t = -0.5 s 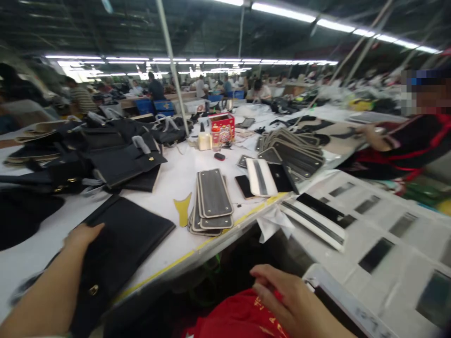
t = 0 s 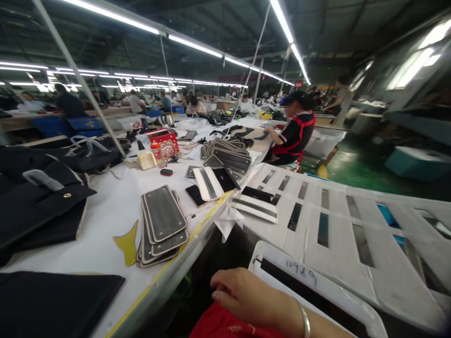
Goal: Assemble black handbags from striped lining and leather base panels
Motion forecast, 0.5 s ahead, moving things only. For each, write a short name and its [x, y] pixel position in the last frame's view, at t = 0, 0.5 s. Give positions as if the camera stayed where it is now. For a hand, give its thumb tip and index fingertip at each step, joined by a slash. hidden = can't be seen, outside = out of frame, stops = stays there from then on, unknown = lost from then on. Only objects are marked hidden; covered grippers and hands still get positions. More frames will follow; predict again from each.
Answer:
right hand: [217, 295]/[211, 292] [207, 308]/[205, 314]

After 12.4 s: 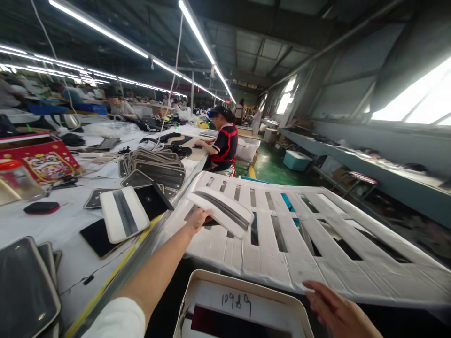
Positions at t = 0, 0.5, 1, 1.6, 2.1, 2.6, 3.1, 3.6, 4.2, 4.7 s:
black leather handbag shell: [243, 310] [243, 310] [243, 310] [243, 310] [243, 310] [243, 310] [243, 310] outside outside outside
white lining panel with dark stripe: [222, 210] [265, 249] [259, 210] [256, 257] [260, 276] [252, 291] [255, 299] [247, 319] [247, 330] [245, 332]
left hand: [217, 209]/[217, 209] [257, 233]/[260, 233] [191, 292]/[202, 235] [204, 288]/[208, 285] [208, 303]/[210, 302] [176, 291]/[178, 274] [165, 290]/[172, 280] [183, 314]/[180, 282] [180, 318]/[180, 282] [187, 324]/[192, 282]
right hand: [304, 289]/[297, 283] [265, 236]/[260, 218] [323, 250]/[333, 242] [305, 283]/[311, 278] [311, 302]/[315, 292] [285, 302]/[287, 285] [282, 313]/[287, 299] [269, 314]/[274, 310] [258, 314]/[262, 308] [254, 313]/[249, 285]

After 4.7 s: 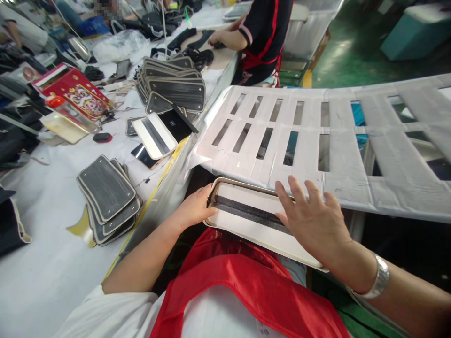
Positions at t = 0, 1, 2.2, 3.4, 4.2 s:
black leather handbag shell: [264, 239] [278, 228] [296, 230] [298, 229] [293, 222]
white lining panel with dark stripe: [264, 219] [271, 217] [276, 217] [277, 218] [276, 215]
left hand: [216, 209]/[218, 186] [211, 196]/[207, 205] [212, 198]/[208, 208] [214, 194]/[207, 204] [218, 195]/[208, 203]
right hand: [275, 208]/[274, 189] [233, 223]/[226, 204] [235, 223]/[229, 202] [235, 224]/[229, 203] [237, 220]/[230, 200]

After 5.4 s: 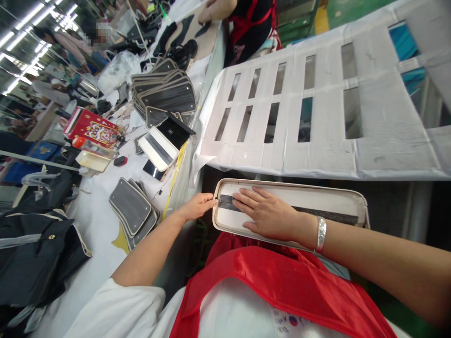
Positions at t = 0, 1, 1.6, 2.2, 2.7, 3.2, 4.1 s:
black leather handbag shell: [289, 228] [290, 227] [288, 225] [269, 232] [266, 224] [263, 219] [262, 219]
white lining panel with dark stripe: [289, 211] [289, 210] [287, 209] [274, 218] [272, 211] [270, 211] [263, 211]
left hand: [220, 201]/[211, 208] [224, 201]/[211, 205] [225, 198]/[215, 203] [257, 222]/[276, 216] [332, 250]/[343, 222] [330, 250]/[347, 212] [332, 251]/[344, 222]
right hand: [243, 224]/[233, 202] [242, 223]/[233, 202] [244, 221]/[234, 201] [389, 215]/[383, 201] unknown

